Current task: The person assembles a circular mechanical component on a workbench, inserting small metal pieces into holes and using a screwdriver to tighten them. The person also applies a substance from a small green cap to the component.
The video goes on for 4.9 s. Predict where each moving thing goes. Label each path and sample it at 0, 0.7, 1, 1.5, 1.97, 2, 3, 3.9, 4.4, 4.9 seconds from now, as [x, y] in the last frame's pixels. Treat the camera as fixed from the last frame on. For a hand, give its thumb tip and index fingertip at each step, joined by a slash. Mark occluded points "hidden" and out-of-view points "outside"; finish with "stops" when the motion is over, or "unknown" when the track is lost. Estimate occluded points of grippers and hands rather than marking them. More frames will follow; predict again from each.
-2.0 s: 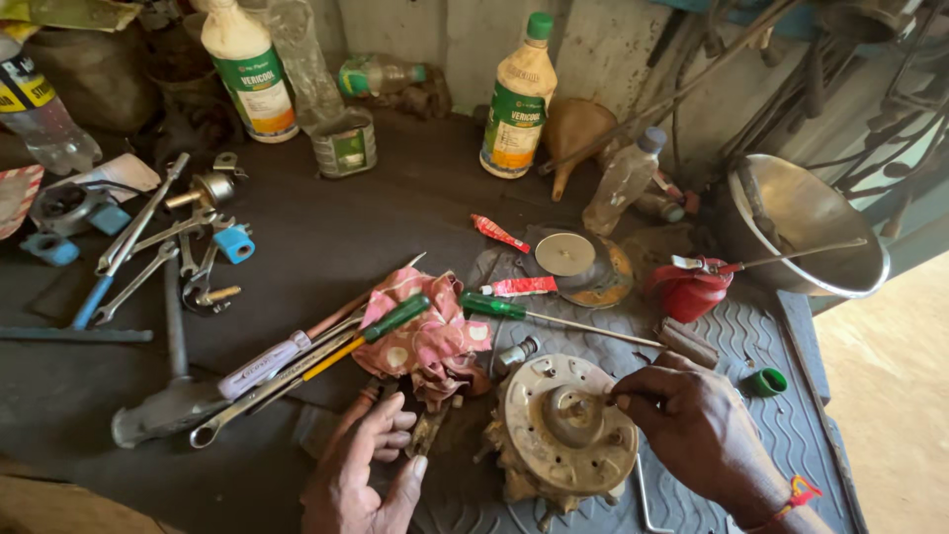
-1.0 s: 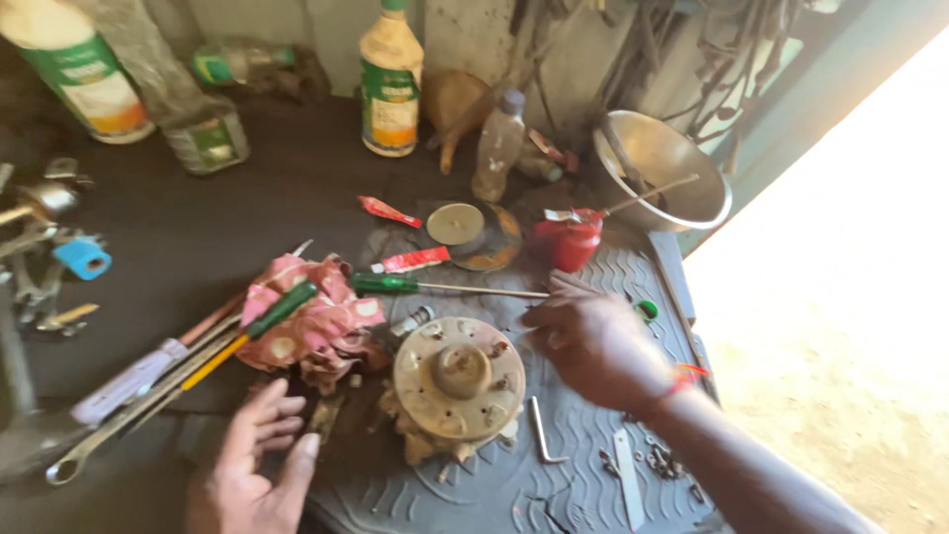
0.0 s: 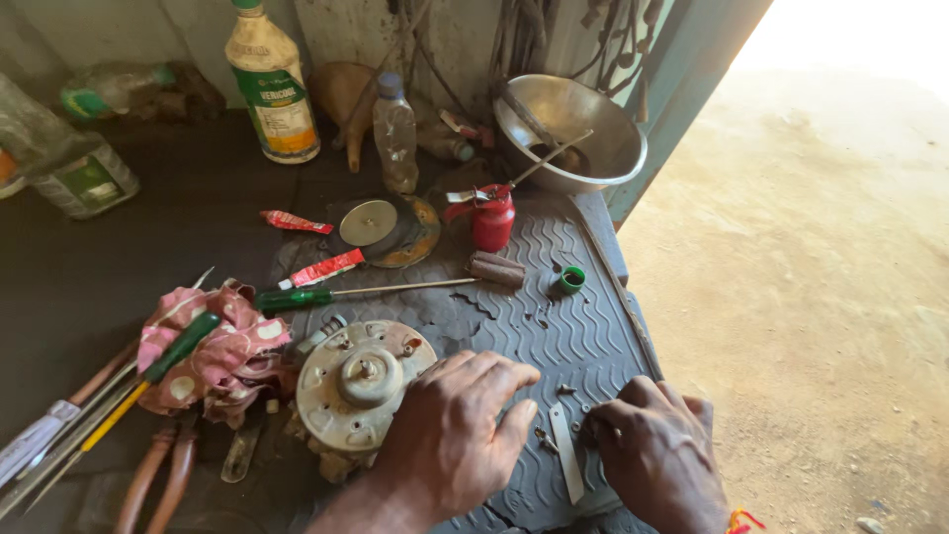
small metal screw: hidden [639, 393] [635, 387] [611, 376] [611, 366] [612, 365] [610, 334] hidden hidden [614, 265]
left hand: [529, 405]/[530, 379] [574, 420]/[575, 422] [604, 394]/[600, 395] [606, 365]/[604, 368] [604, 358]/[603, 360] [603, 357]/[602, 359] [605, 325]/[605, 320] [573, 279]/[601, 218] [585, 284]/[602, 205] [536, 268]/[541, 152]
right hand: [588, 424]/[588, 411] [652, 413]/[651, 396] [650, 399]/[646, 385] [622, 389]/[619, 375] [618, 377]/[620, 363] [619, 375]/[621, 362] [622, 347]/[604, 334] [598, 276]/[597, 275] [592, 277]/[579, 275] [638, 266]/[625, 263]

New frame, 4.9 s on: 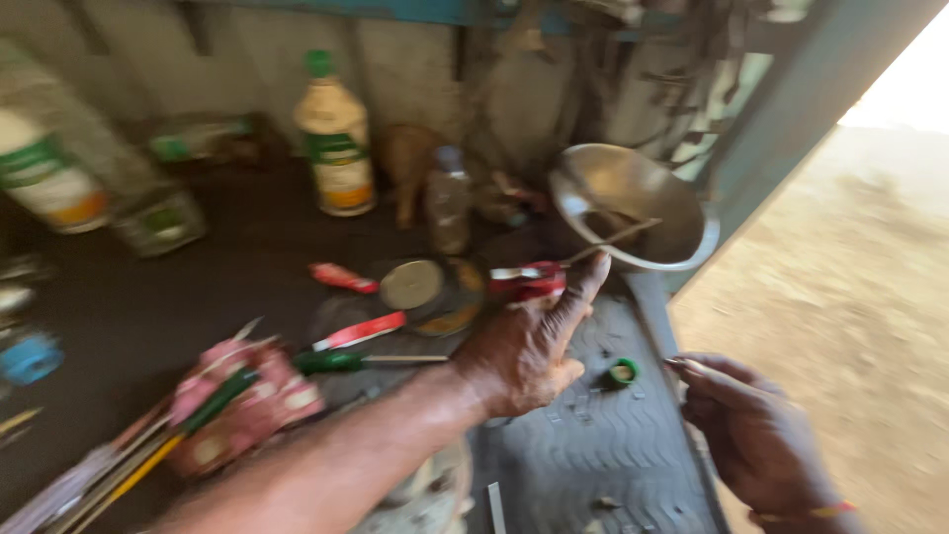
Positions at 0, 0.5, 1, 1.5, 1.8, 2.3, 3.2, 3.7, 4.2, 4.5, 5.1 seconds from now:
small metal screw: [670, 363] [444, 474] [381, 517] hidden hidden hidden hidden hidden [381, 515] stops
left hand: [582, 369]/[599, 249] outside/[67, 489] outside outside outside outside outside/[307, 466] outside/[303, 465] outside/[269, 498] outside [603, 533]/outside
right hand: [700, 371]/[683, 363] [467, 473]/[462, 469] [382, 511]/[392, 482] [350, 527]/[346, 517] outside/[346, 526] outside/[360, 528] outside/[370, 521] [381, 532]/[407, 512] outside outside outside

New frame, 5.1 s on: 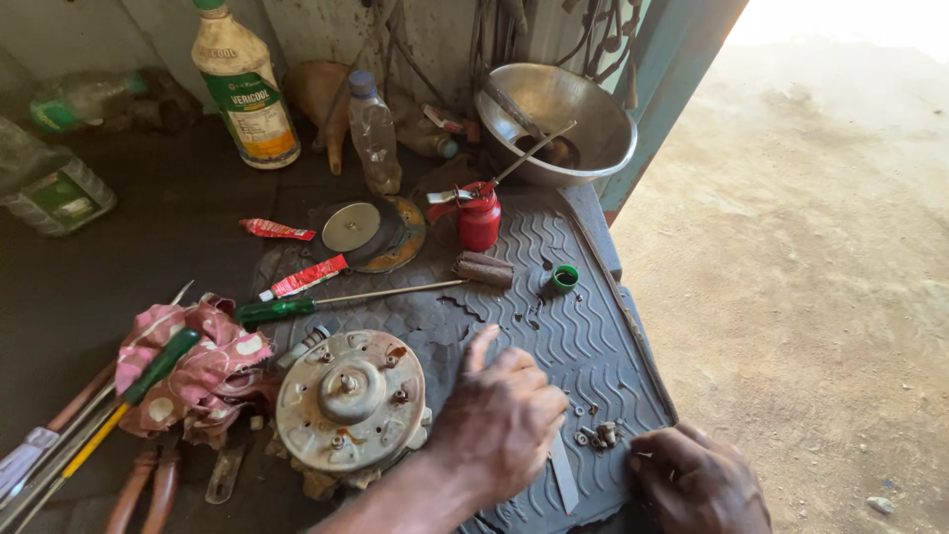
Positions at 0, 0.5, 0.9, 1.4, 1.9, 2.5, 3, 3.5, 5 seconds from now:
small metal screw: hidden [671, 436] [631, 400] [611, 391] [600, 396] [594, 428] [578, 340] [566, 272] [417, 326]
left hand: [551, 419]/[550, 423] [575, 408]/[576, 408] [622, 391]/[623, 395] [602, 379]/[603, 383] [591, 384]/[598, 391] [574, 420]/[582, 420] [580, 362]/[579, 372] [558, 282]/[558, 223] [212, 427]/[104, 370]
right hand: [632, 460]/[635, 443] [670, 444]/[677, 424] [655, 414]/[651, 395] [633, 405]/[623, 388] [616, 413]/[616, 398] [603, 440]/[607, 421] [601, 380]/[606, 366] [576, 271]/[580, 269] [432, 319]/[427, 318]

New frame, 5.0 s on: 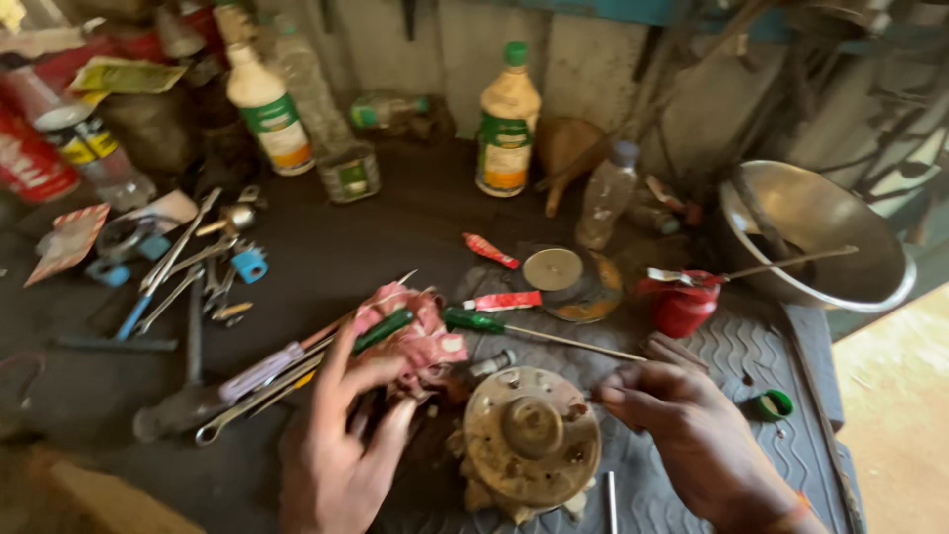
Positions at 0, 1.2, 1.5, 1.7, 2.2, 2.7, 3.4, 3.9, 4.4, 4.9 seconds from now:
small metal screw: [593, 398] hidden hidden hidden hidden [469, 402] stops
left hand: [408, 413]/[361, 336] [358, 512]/[316, 452] [360, 512]/[322, 455] [361, 511]/[322, 454] [357, 512]/[318, 461] [366, 520]/[330, 461] outside outside outside outside
right hand: [612, 398]/[604, 393] [453, 405]/[461, 395] [448, 406]/[461, 400] [451, 409]/[465, 398] [442, 411]/[469, 392] outside outside/[703, 519] outside outside outside

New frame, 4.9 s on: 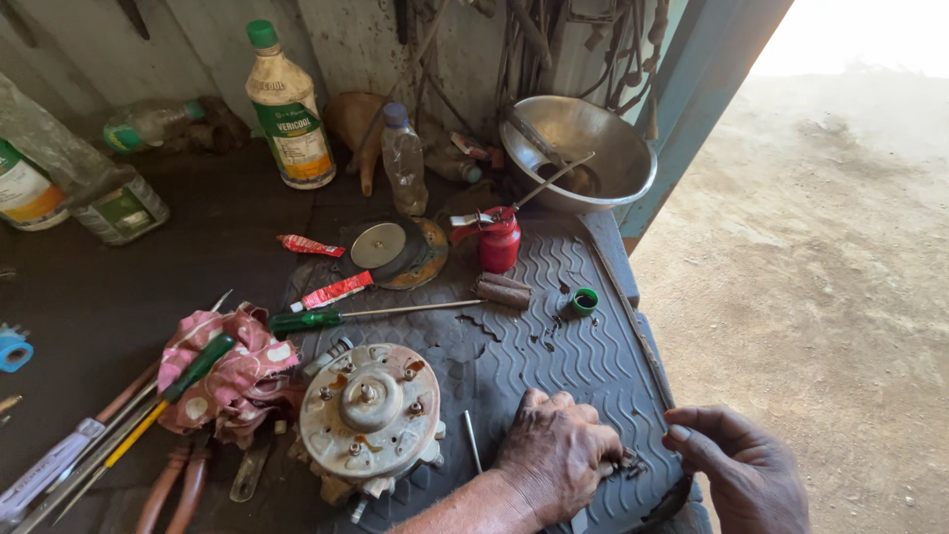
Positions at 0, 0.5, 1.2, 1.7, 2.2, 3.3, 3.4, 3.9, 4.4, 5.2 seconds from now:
small metal screw: hidden hidden [607, 428] [608, 422] hidden hidden hidden hidden [625, 307] [417, 407]
left hand: [608, 465]/[614, 464] [594, 443]/[585, 442] [598, 421]/[600, 425] [600, 422]/[593, 412] [565, 324]/[567, 305] [583, 308]/[591, 291] [583, 309]/[592, 295] [584, 309]/[595, 295] [590, 315]/[593, 291] [221, 499]/[184, 458]
right hand: [679, 433]/[673, 421] [665, 440]/[660, 429] [619, 447]/[617, 433] [615, 440]/[614, 420] [627, 375]/[628, 372] [614, 324]/[621, 323] [610, 315]/[616, 312] [594, 308]/[598, 305] [639, 308]/[630, 306] [439, 399]/[436, 399]

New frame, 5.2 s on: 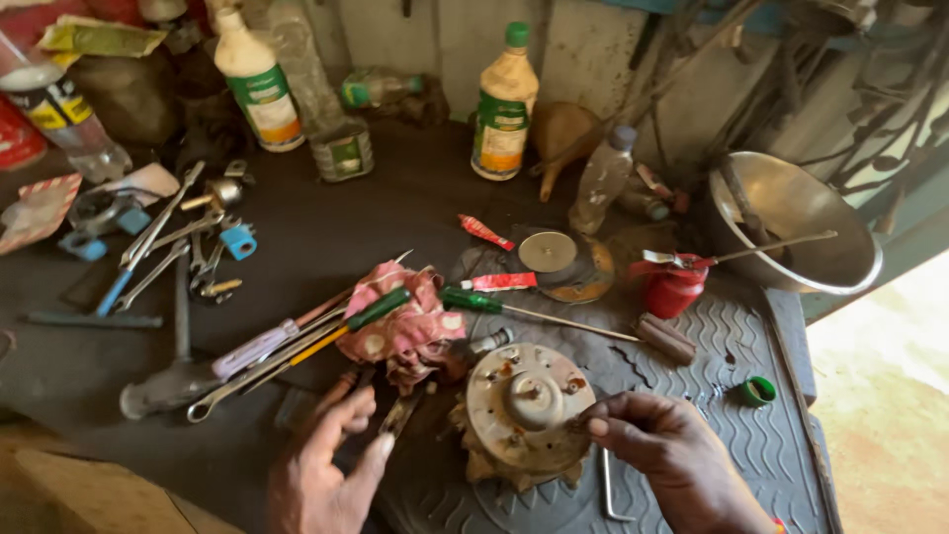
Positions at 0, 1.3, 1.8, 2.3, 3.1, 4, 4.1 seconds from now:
small metal screw: [575, 424] hidden hidden hidden [558, 438] stops
left hand: [392, 436]/[374, 389] [497, 470]/[464, 378] [508, 480]/[472, 392] [506, 483]/[471, 394] [490, 461]/[456, 382] [733, 532]/[730, 521] outside
right hand: [599, 425]/[591, 423] [556, 465]/[556, 451] [575, 477]/[570, 471] [573, 485]/[580, 474] [842, 495]/[845, 493] outside outside

